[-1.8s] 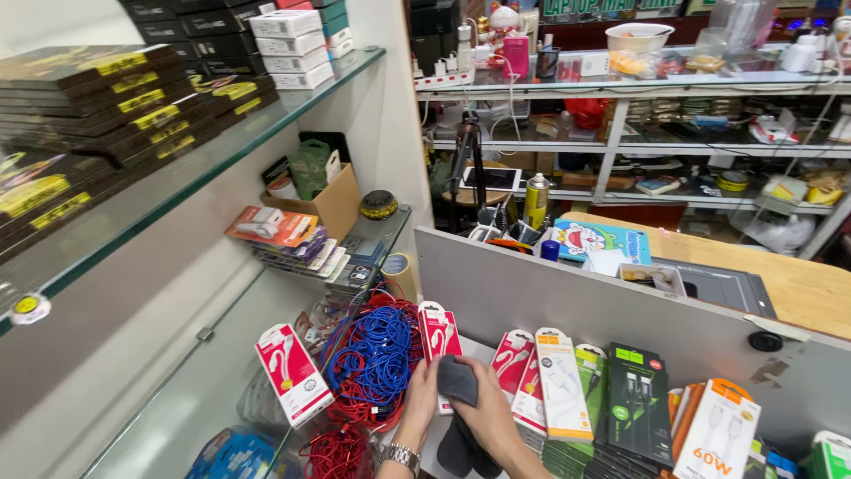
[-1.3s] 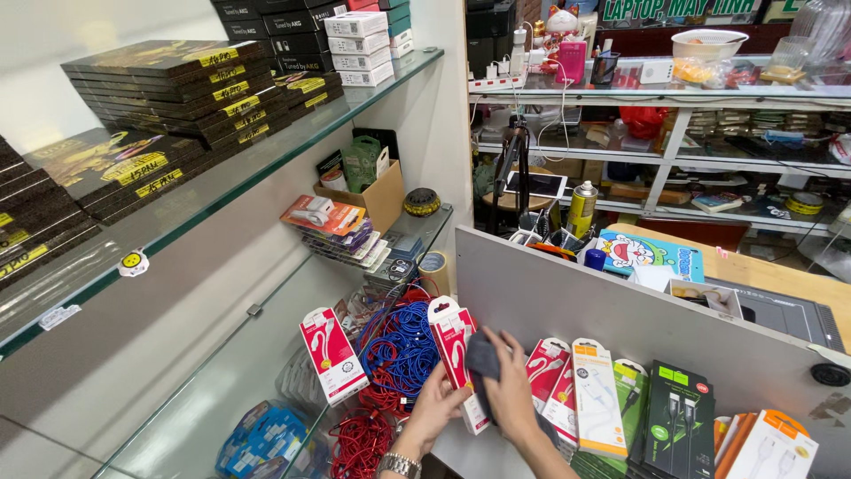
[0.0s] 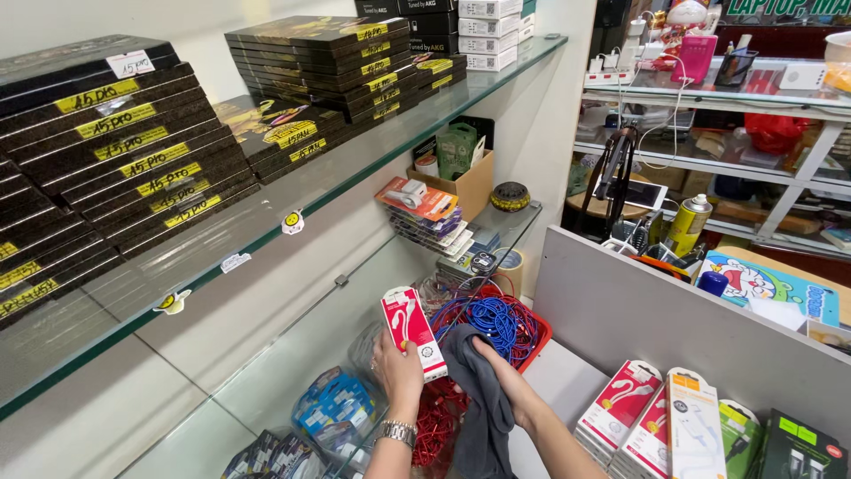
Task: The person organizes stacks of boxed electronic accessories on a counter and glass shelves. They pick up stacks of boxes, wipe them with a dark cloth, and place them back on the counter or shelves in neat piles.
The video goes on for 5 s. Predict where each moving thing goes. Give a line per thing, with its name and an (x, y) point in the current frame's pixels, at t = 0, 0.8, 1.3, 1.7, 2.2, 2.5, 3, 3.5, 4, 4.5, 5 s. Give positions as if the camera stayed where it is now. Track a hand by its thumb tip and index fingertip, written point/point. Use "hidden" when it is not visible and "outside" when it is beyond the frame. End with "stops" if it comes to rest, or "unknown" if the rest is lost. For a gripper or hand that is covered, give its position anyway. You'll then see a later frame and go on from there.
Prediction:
dark grey cloth: (479, 399) (524, 416) (527, 442) stops
stack of red and white cable boxes: (416, 338) (457, 322) (465, 327) (402, 329) (376, 357) (311, 420) outside outside outside stops
left hand: (407, 340)/(381, 324) (462, 350)/(453, 342) (459, 363)/(440, 333) (409, 359)/(390, 336) (377, 384)/(369, 380) (318, 455)/(300, 452) outside outside outside outside outside
right hand: (476, 340)/(453, 364) (517, 364)/(522, 354) (475, 366)/(474, 330) (428, 357)/(426, 323) (400, 375)/(393, 374) (341, 425)/(336, 431) outside outside outside outside outside

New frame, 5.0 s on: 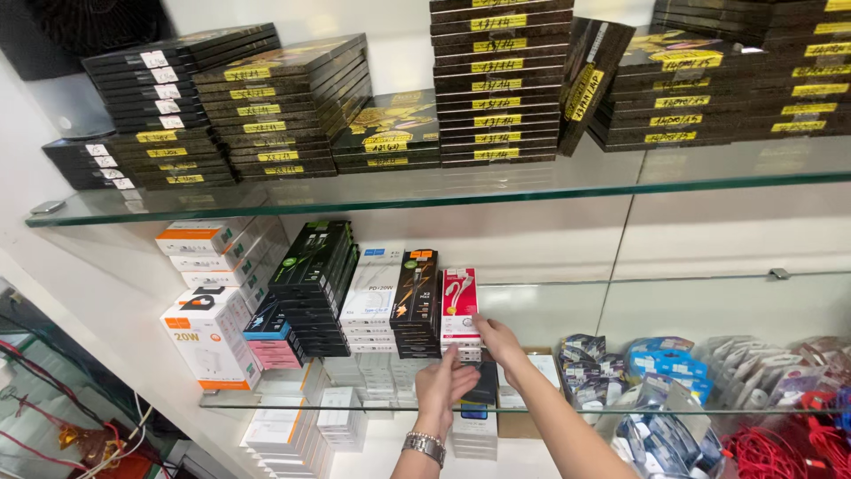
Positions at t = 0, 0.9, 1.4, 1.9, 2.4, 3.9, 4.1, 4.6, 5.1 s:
left hand: (455, 346)/(462, 363) (810, 475)/outside outside outside outside outside outside outside outside
right hand: (477, 317)/(473, 327) (844, 472)/(825, 458) outside outside outside unknown

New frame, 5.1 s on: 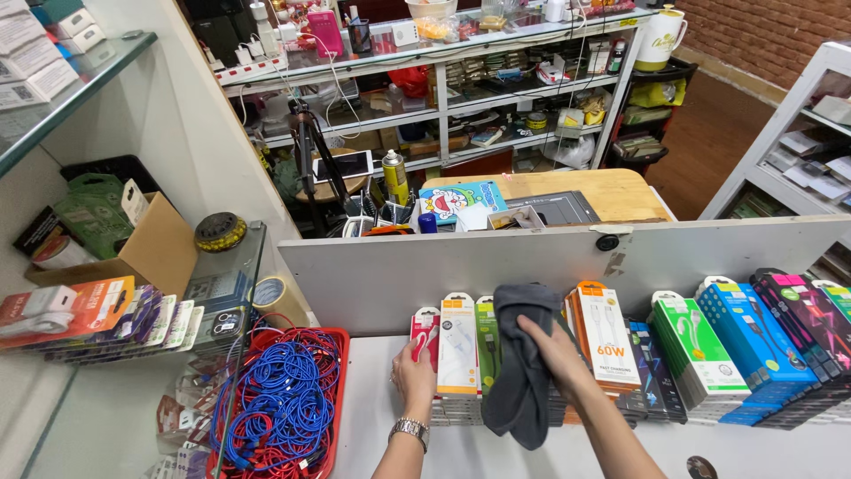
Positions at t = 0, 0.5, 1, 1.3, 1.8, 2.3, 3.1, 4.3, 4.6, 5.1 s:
dark grey cloth: (521, 362) (458, 371) (400, 377) (434, 380) (442, 347) (446, 352) (466, 374) (460, 365) (406, 361) (441, 333)
red and white cable box: (423, 343) (422, 340) (380, 339) (393, 381) (390, 401) (342, 421) stops
red and white cable box: hidden hidden (417, 343) (417, 343) (417, 343) (417, 343) (417, 343) (399, 350) (392, 314) (404, 355)
left hand: (424, 350)/(414, 342) (421, 363)/(412, 364) (376, 364)/(399, 352) (394, 370)/(405, 359) (415, 395)/(411, 367) (370, 400)/(352, 374) (430, 380)/(412, 371) (406, 365)/(393, 351) (395, 347)/(393, 330) (416, 367)/(408, 344)
right hand: (521, 320)/(521, 319) (454, 377)/(454, 347) (393, 394)/(408, 349) (427, 354)/(436, 332) (436, 339)/(438, 329) (461, 323)/(455, 325) (466, 333)/(465, 345) (459, 330)/(466, 338) (406, 361)/(420, 320) (437, 329)/(435, 319)

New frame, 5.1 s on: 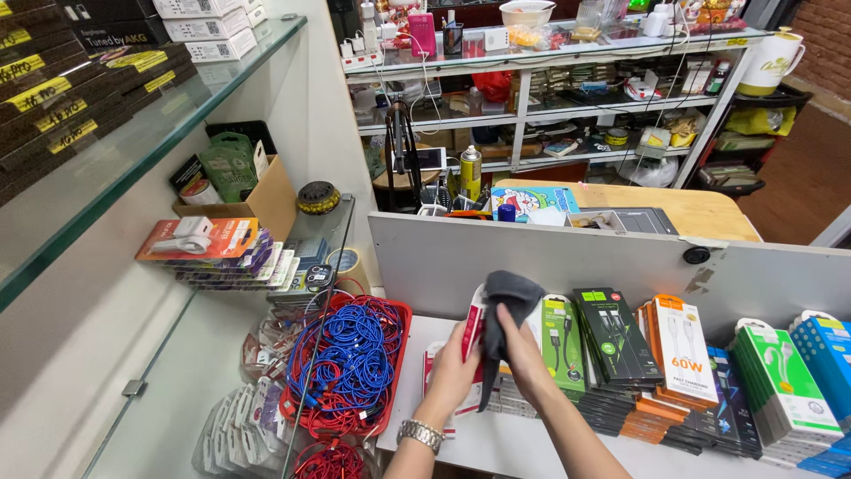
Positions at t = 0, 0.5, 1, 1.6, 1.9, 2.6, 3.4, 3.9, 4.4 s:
dark grey cloth: (503, 319) (485, 326) (491, 344) (548, 356) (567, 372) (542, 366) (533, 335) (568, 359) (567, 372)
red and white cable box: (475, 326) (470, 339) (461, 332) (434, 378) (442, 386) stops
red and white cable box: hidden hidden hidden (483, 352) (483, 352) (470, 325) (531, 382) (539, 371) (446, 345)
left hand: (477, 344)/(471, 323) (471, 351)/(471, 322) (459, 320)/(457, 301) (427, 367)/(414, 349) (469, 366)/(450, 355) (476, 348)/(470, 330) (526, 380)/(522, 347) (533, 395)/(528, 364) (442, 348)/(428, 328)
right hand: (501, 313)/(497, 306) (492, 307)/(499, 296) (480, 334)/(491, 317) (553, 306)/(543, 321) (577, 323)/(567, 340) (554, 332)/(549, 336) (533, 341)/(555, 312) (568, 331)/(564, 325) (582, 338)/(577, 338)

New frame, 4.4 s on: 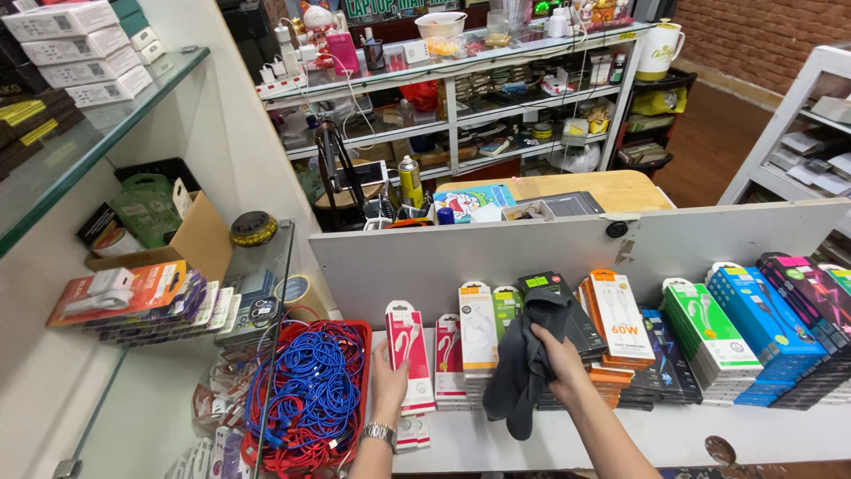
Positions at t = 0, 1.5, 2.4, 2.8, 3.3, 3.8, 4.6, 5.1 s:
dark grey cloth: (528, 362) (514, 358) (576, 353) (555, 343) (538, 359) (519, 369) (520, 369) (526, 360)
red and white cable box: (408, 357) (396, 390) (396, 390) (396, 390) (396, 390) (396, 390) hidden hidden
red and white cable box: (449, 355) (448, 321) (529, 354) (524, 343) (504, 318) (432, 321) (386, 393) (386, 393)
left hand: (407, 361)/(390, 342) (441, 341)/(442, 332) (521, 369)/(512, 333) (513, 370)/(509, 338) (502, 323)/(489, 297) (431, 325)/(419, 309) (438, 378)/(419, 359) (450, 377)/(432, 376)
right hand: (536, 326)/(533, 328) (503, 322)/(498, 330) (582, 312)/(574, 306) (549, 316)/(549, 307) (527, 340)/(527, 333) (518, 332)/(528, 321) (511, 325)/(512, 329) (518, 328)/(521, 334)

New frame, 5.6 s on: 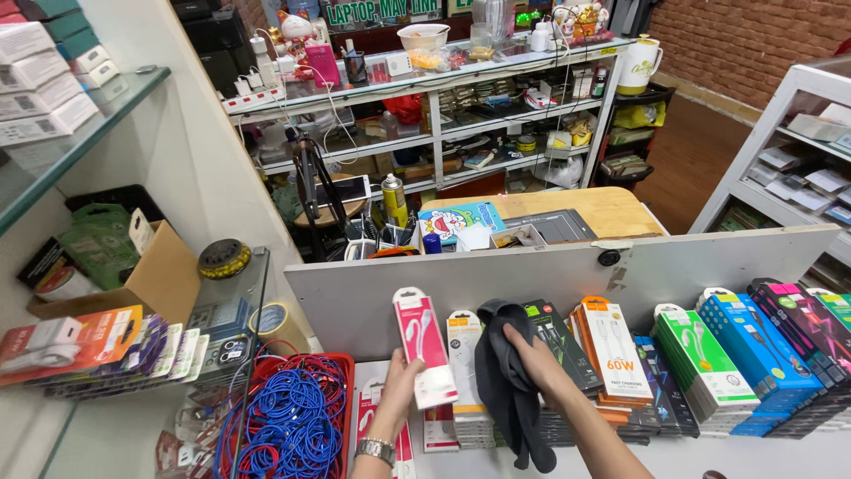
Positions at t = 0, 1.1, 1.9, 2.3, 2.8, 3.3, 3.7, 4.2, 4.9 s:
dark grey cloth: (508, 379) (549, 375) (509, 400) (494, 405) (497, 408) (509, 408) (501, 389) (531, 408) (520, 380)
red and white cable box: (424, 347) (530, 383) (429, 354) (378, 419) (370, 432) stops
red and white cable box: (439, 426) (439, 426) (439, 426) (439, 426) (439, 426) (439, 378) (418, 355) (481, 392) (520, 420)
left hand: (423, 364)/(420, 353) (521, 398)/(515, 367) (421, 357)/(405, 339) (373, 415)/(355, 401) (439, 407)/(422, 391) (442, 413)/(433, 407) (418, 375)/(411, 360) (460, 372)/(460, 359) (492, 398)/(484, 361)
right hand: (508, 328)/(505, 339) (551, 338)/(549, 329) (496, 371)/(509, 367) (480, 365)/(488, 371) (484, 368)/(484, 377) (498, 371)/(496, 378) (488, 349)/(486, 354) (527, 358)/(530, 353) (514, 341)/(516, 329)

